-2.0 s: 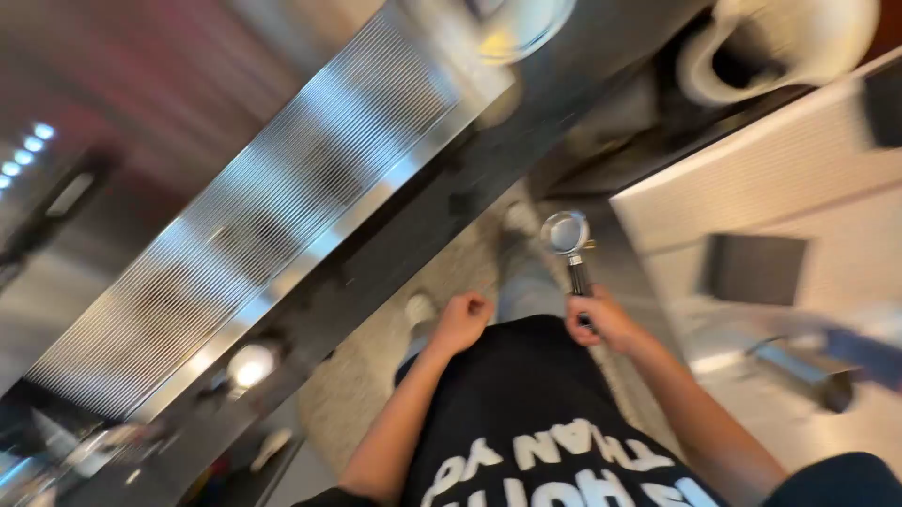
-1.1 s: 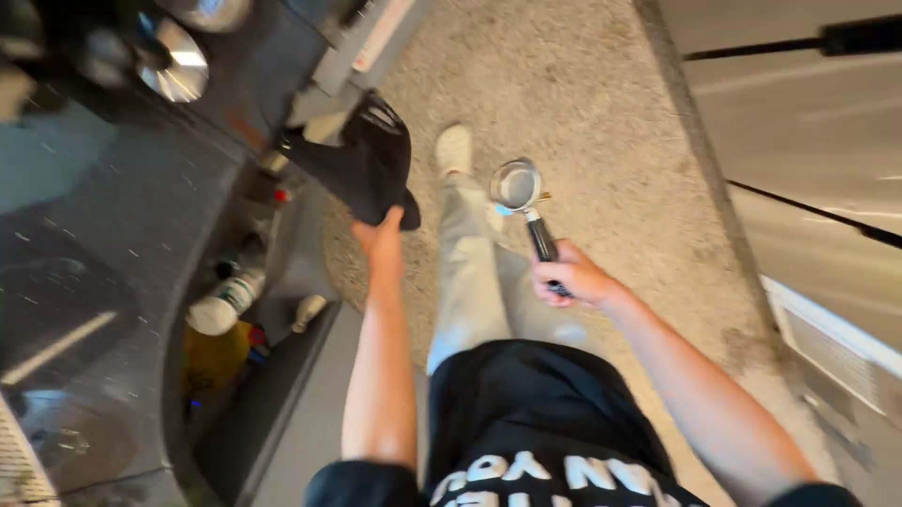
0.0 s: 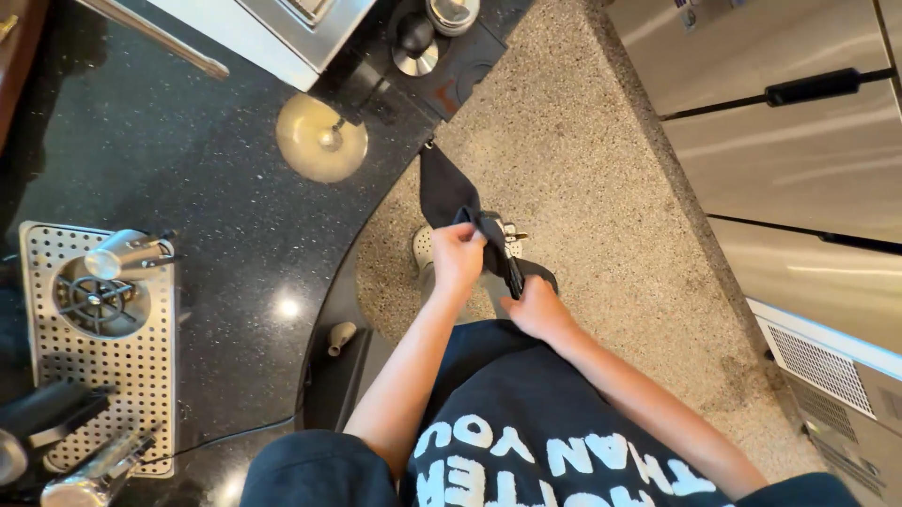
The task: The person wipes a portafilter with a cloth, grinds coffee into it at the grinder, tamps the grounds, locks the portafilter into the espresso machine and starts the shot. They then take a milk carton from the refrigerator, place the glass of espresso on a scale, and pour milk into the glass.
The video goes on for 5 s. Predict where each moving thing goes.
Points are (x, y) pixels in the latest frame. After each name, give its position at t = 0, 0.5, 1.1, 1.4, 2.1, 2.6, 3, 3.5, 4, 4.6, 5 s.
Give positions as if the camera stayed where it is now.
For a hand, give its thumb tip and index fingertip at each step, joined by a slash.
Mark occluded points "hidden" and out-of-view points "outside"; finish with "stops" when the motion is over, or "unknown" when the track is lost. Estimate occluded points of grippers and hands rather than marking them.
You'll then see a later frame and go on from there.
steel portafilter with black handle: (507, 261) (549, 249) (535, 251) (541, 261) (620, 268) (636, 300) (602, 250) (581, 196) (586, 185) (559, 181) (538, 162)
black cloth: (454, 200) (464, 175) (498, 231) (486, 247) (540, 283) (544, 325) (543, 270) (533, 226) (528, 225) (505, 190) (455, 133)
left hand: (486, 230)/(488, 239) (464, 238)/(472, 229) (502, 242)/(495, 248) (478, 246)/(490, 230) (536, 344)/(542, 333) (528, 266)/(530, 280) (514, 234)/(508, 233) (517, 191)/(514, 193) (512, 206)/(515, 188) (489, 170)/(486, 170) (456, 127)/(451, 125)
right hand: (505, 299)/(519, 289) (556, 307)/(561, 305) (550, 300)/(564, 306) (548, 315)/(557, 318) (589, 316)/(582, 316) (607, 356)/(601, 353) (583, 299)/(580, 299) (576, 239)/(573, 240) (577, 229)/(574, 229) (556, 226)/(556, 228) (544, 209)/(541, 211)

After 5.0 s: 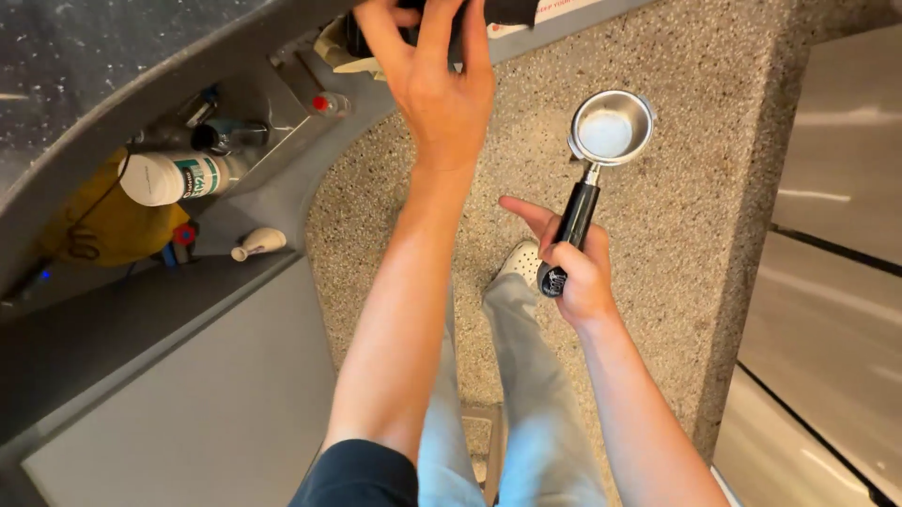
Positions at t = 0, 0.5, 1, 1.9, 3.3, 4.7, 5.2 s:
steel portafilter with black handle: (591, 176) (598, 177) (586, 115) (571, 13) outside outside (608, 33)
black cloth: (472, 17) (477, 3) (474, 13) (486, 7) (440, 77) (446, 44) (454, 49)
left hand: (482, 6)/outside outside outside outside/(460, 16) (440, 2)/outside (413, 4)/(411, 8) outside/(413, 2)
right hand: (549, 257)/(544, 256) (560, 259)/(554, 260) (538, 213)/(532, 216) (498, 107)/(489, 109) outside outside/(477, 6) (478, 0)/(505, 23)

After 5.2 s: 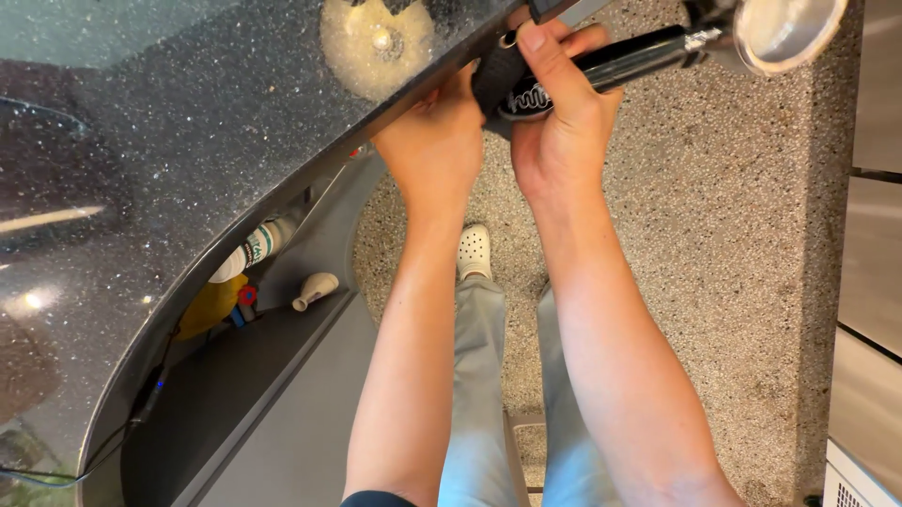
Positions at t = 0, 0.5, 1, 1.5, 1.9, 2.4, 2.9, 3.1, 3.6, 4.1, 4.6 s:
steel portafilter with black handle: (691, 45) (611, 14) (601, 17) (605, 14) (603, 6) (686, 155) outside outside hidden hidden hidden
black cloth: (495, 82) (479, 92) (485, 94) (488, 94) (492, 105) (495, 81) (495, 81) (495, 81) (495, 81) hidden hidden
left hand: (459, 52)/(458, 55) (436, 63)/(428, 56) (455, 66)/(451, 68) (443, 71)/(448, 70) (467, 58)/(465, 72) (532, 188)/(500, 151) (779, 432)/(747, 419) outside/(870, 453) outside unknown
right hand: (533, 42)/(564, 57) (516, 33)/(528, 9) (511, 26)/(524, 4) (519, 29)/(547, 33) (509, 37)/(543, 38) (592, 224)/(609, 233) outside outside unknown

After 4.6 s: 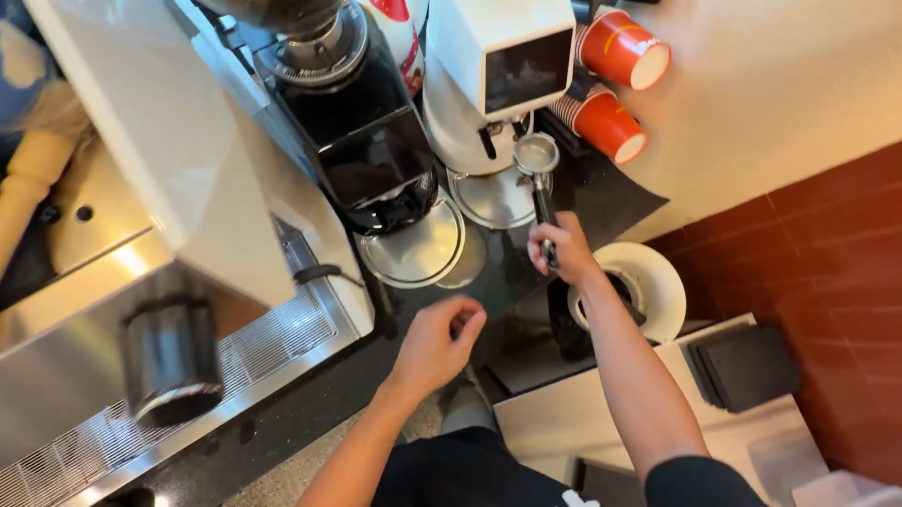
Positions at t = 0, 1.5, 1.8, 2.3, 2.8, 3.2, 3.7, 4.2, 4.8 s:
steel portafilter with black handle: (540, 184) (522, 162) (520, 162) stops
left hand: (483, 316)/(478, 313) (534, 225)/(502, 189) (536, 253)/(506, 227) (541, 253)/(510, 231) (536, 270)/(513, 261) (526, 278)/(504, 273) (523, 280)/(504, 278) (512, 293)/(495, 288) (535, 272)/(516, 257)
right hand: (535, 232)/(536, 239) (520, 208)/(514, 205) (520, 207)/(514, 204) (510, 201)/(506, 197) (512, 200)/(507, 194) (515, 200)/(509, 195) (516, 204)/(512, 198) (538, 215)/(540, 207) (539, 217)/(538, 207)

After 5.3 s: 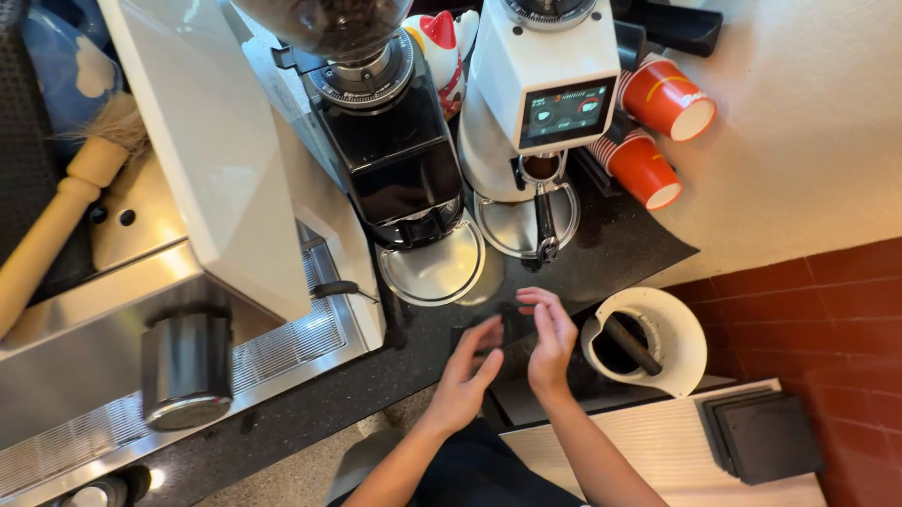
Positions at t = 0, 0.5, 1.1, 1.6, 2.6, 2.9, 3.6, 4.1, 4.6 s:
clear ribbed glass: hidden hidden hidden hidden hidden hidden outside outside (355, 498)
left hand: (499, 356)/(499, 328) (473, 314)/(492, 289) (397, 478)/(420, 462) outside unknown
right hand: (541, 304)/(522, 300) (496, 351)/(483, 309) outside/(435, 459) outside unknown

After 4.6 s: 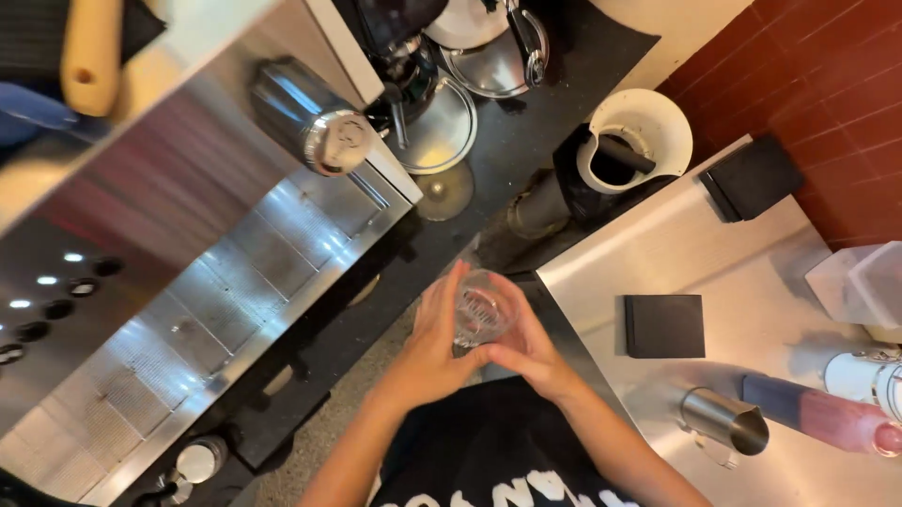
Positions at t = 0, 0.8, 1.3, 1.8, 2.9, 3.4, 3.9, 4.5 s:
steel portafilter with black handle: (516, 14) (516, 14) (516, 14) outside outside (542, 33) (520, 201) (361, 431)
clear ribbed glass: (476, 311) (625, 277) (613, 280) stops
left hand: (494, 352)/(457, 263) (560, 327)/(558, 292) (557, 318)/(551, 299) (505, 248)/(504, 237) (547, 219)/(541, 214) (543, 228)/(538, 224) (476, 322)/(475, 314) outside
right hand: (490, 351)/(490, 276) (609, 289)/(662, 256) (594, 192)/(593, 184) (533, 60)/(529, 52) (508, 57)/(513, 72) (531, 103)/(542, 110) (530, 251)/(543, 261) (410, 441)/(418, 449)

